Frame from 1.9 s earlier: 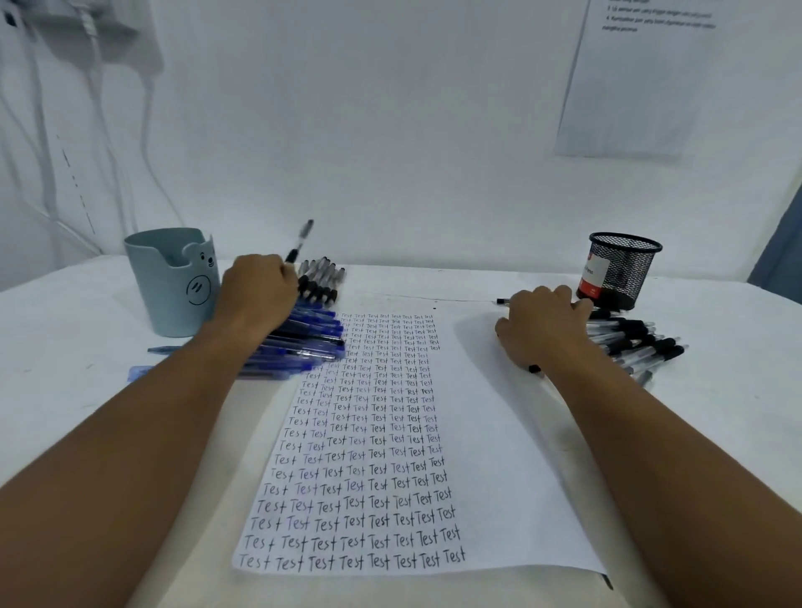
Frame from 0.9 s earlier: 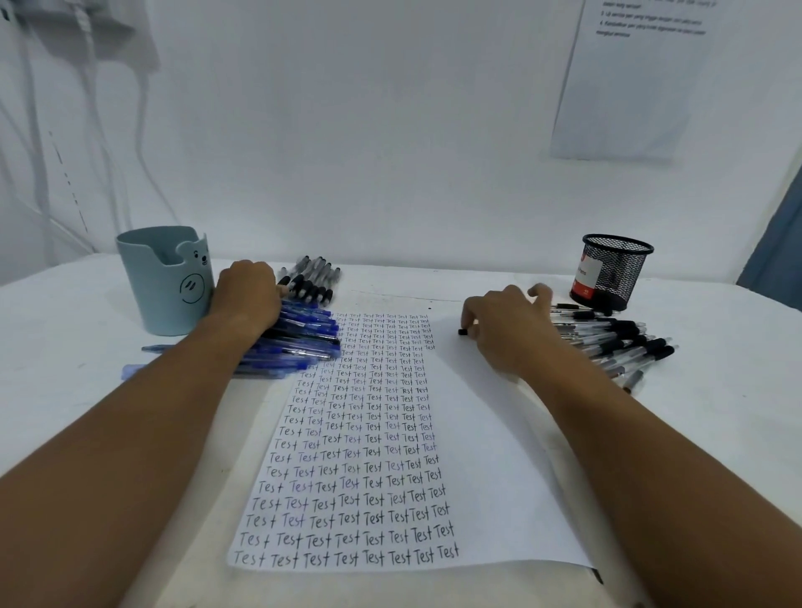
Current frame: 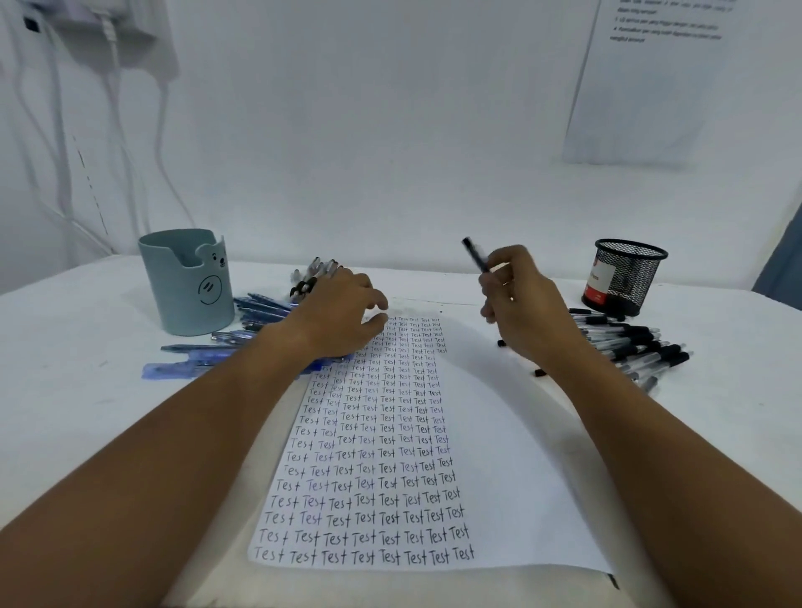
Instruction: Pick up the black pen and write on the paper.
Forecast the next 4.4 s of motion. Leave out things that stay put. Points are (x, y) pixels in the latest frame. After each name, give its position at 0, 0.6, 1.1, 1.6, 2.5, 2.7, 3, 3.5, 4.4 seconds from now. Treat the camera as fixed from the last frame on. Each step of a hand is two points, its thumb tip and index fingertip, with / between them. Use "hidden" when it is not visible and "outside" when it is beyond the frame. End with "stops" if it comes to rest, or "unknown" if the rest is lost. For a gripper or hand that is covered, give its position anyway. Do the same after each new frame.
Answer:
clear pen with black grip: (487, 270) (503, 309) (483, 306) (491, 302) (487, 302) (484, 300) (487, 301) (492, 302) (494, 298)
left hand: (387, 310)/(387, 301) (397, 334)/(403, 333) (405, 342)/(413, 336) (413, 344)/(421, 335) stops
right hand: (487, 273)/(484, 265) (497, 287)/(503, 256) (449, 328)/(474, 302) (450, 337)/(476, 313) (449, 338)/(471, 316) (449, 341)/(470, 316) (454, 340)/(473, 315) (455, 339)/(477, 313) (496, 271)/(479, 304)

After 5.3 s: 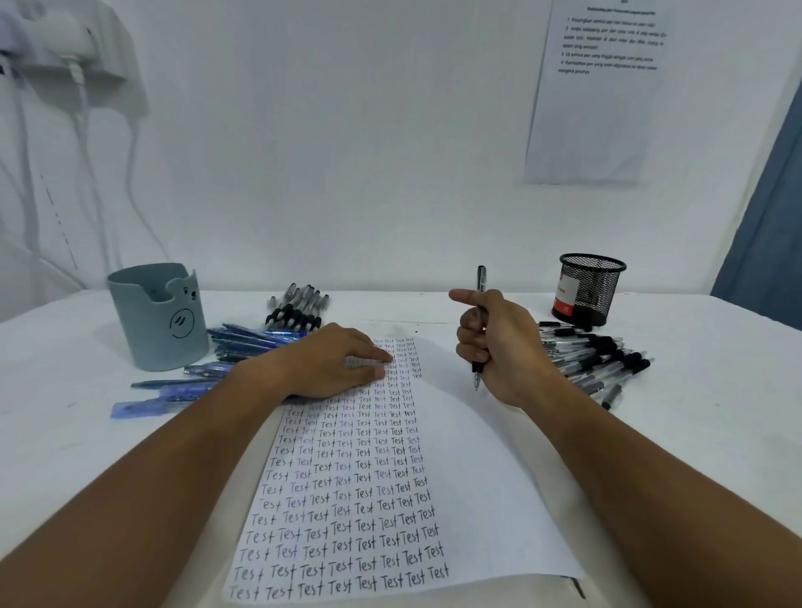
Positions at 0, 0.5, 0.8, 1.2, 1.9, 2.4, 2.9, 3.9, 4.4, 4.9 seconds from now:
clear pen with black grip: (480, 326) (480, 322) (471, 311) (447, 307) (273, 306) (270, 308) hidden hidden hidden hidden
clear pen with black grip: hidden hidden hidden hidden (484, 359) (431, 363) (425, 355) (493, 337) (462, 325) (456, 327)
left hand: (385, 369)/(396, 356) (385, 369)/(396, 357) (410, 351)/(408, 347) (408, 342)/(404, 348) (267, 304)/(252, 321) (253, 319)/(245, 328) (259, 317)/(254, 328) (374, 356)/(385, 350) (384, 367)/(391, 360) (386, 369)/(393, 360)
right hand: (473, 305)/(450, 299) (470, 303)/(448, 304) (459, 290)/(449, 289) (452, 289)/(444, 298) (502, 353)/(487, 352) (430, 351)/(403, 342) (432, 347)/(414, 344) (477, 310)/(479, 277) (447, 313)/(461, 317) (425, 363)/(442, 338)

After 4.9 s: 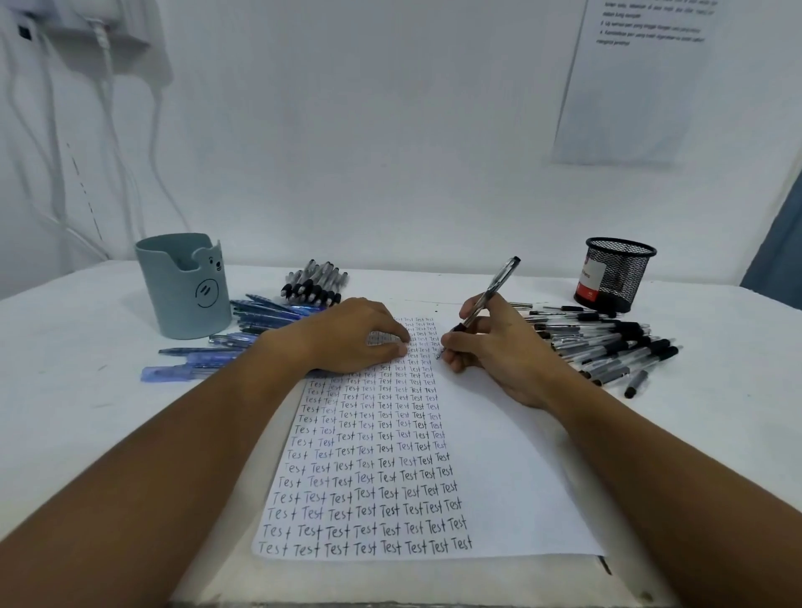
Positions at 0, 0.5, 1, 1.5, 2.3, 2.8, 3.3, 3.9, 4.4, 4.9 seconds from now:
clear pen with black grip: (480, 306) (479, 307) (481, 308) (483, 307) (484, 309) (494, 301) (497, 299) (476, 301) (469, 302) (307, 250)
left hand: (407, 346)/(413, 337) (407, 347)/(412, 338) (406, 346)/(413, 338) (406, 348)/(413, 339) (406, 347)/(413, 338) (407, 346)/(412, 337) (409, 338)/(414, 329) (428, 326)/(427, 310) (426, 320)/(422, 324) (292, 268)/(281, 279)
right hand: (447, 341)/(465, 316) (445, 340)/(464, 321) (449, 339)/(468, 321) (452, 341)/(468, 320) (453, 342)/(469, 322) (471, 295)/(477, 307) (501, 281)/(509, 284) (484, 286)/(514, 279) (476, 283)/(496, 276) (530, 333)/(520, 327)

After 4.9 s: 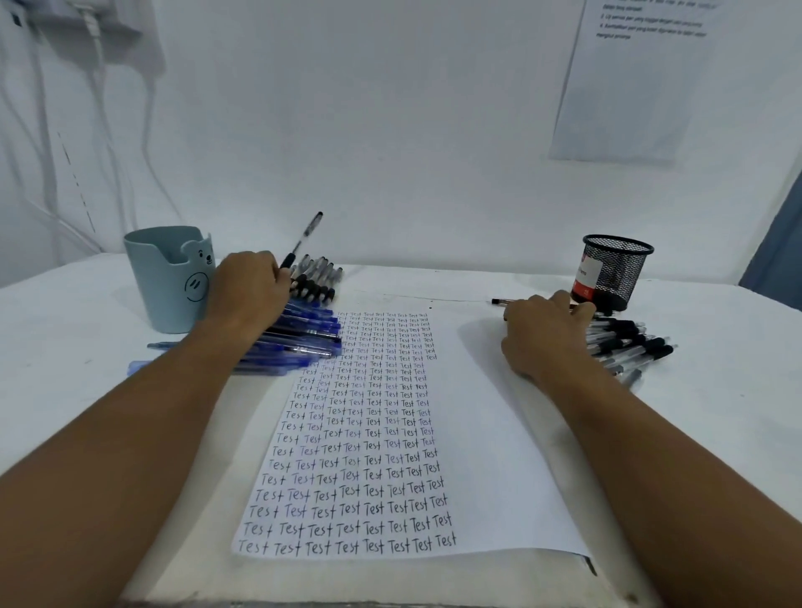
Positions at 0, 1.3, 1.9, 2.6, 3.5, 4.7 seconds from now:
clear pen with black grip: hidden (473, 328) (450, 289) (486, 295) (474, 307) (473, 307)
left hand: (284, 262)/(273, 273) (288, 273)/(275, 277) (389, 321)/(390, 312) (403, 347)/(405, 339) stops
right hand: (525, 330)/(515, 324) (472, 324)/(452, 321) (447, 291)/(418, 254) (482, 270)/(487, 289) (439, 345)/(452, 323) (442, 345)/(452, 323)

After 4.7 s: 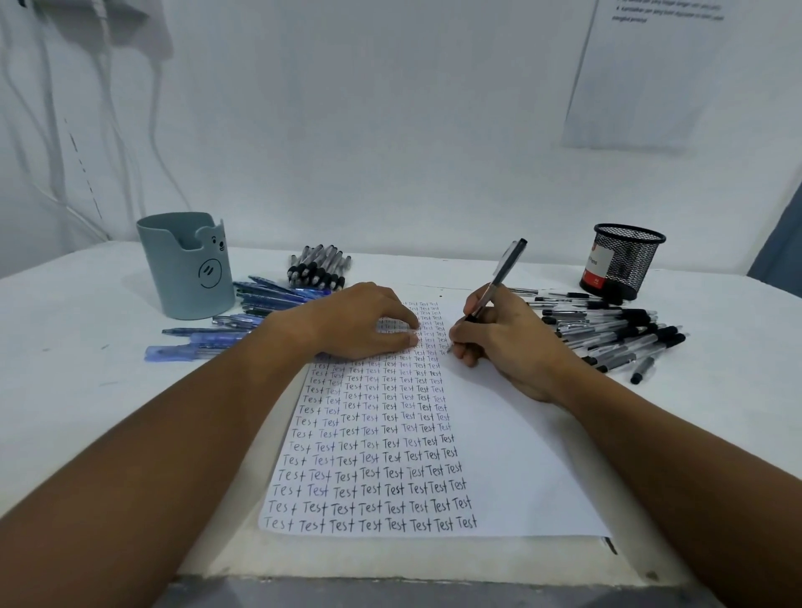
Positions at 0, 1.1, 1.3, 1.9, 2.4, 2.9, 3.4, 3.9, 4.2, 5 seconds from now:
clear pen with black grip: (487, 295) (501, 291) (502, 281) (503, 284) (476, 278) (316, 244) (295, 262) (296, 263) (296, 262) hidden
left hand: (418, 336)/(422, 323) (418, 337)/(423, 324) (417, 335)/(419, 323) (425, 326)/(425, 311) (431, 296)/(425, 300) (306, 254)/(294, 261) (292, 260)/(275, 277) (282, 272)/(283, 266) (279, 271)/(280, 257) (389, 298)/(393, 283)
right hand: (455, 332)/(466, 311) (461, 317)/(476, 304) (496, 270)/(482, 291) (495, 274)/(513, 275) (484, 259)/(486, 274) (545, 320)/(532, 307) (541, 314)/(527, 306) (532, 306)/(509, 293) (535, 315)/(511, 297) (474, 323)/(458, 320)

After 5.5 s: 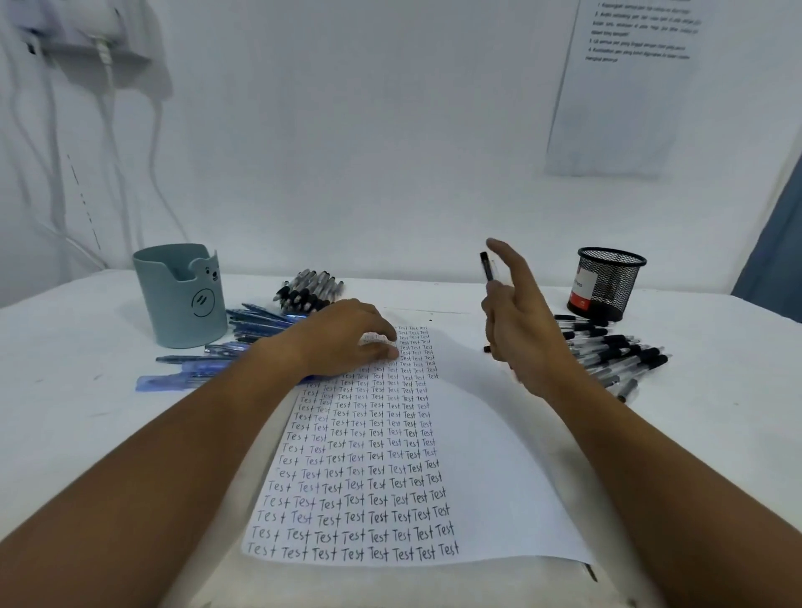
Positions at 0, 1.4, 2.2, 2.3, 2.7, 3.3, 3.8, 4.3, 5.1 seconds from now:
clear pen with black grip: (494, 296) (477, 321) (473, 323) (472, 326) (478, 324) (474, 322) (479, 322) (477, 322) (487, 316)
left hand: (400, 351)/(396, 341) (410, 363)/(418, 349) (411, 364)/(417, 350) (411, 364)/(416, 352) (409, 363)/(416, 351) (407, 361)/(415, 351) (408, 361)/(415, 350) (406, 361)/(415, 351) (412, 351)/(417, 339)
right hand: (497, 282)/(484, 242) (441, 352)/(459, 332) (439, 358)/(453, 341) (440, 363)/(452, 342) (443, 358)/(457, 338) (442, 360)/(454, 340) (445, 358)/(459, 340) (446, 359)/(458, 340) (505, 288)/(493, 306)

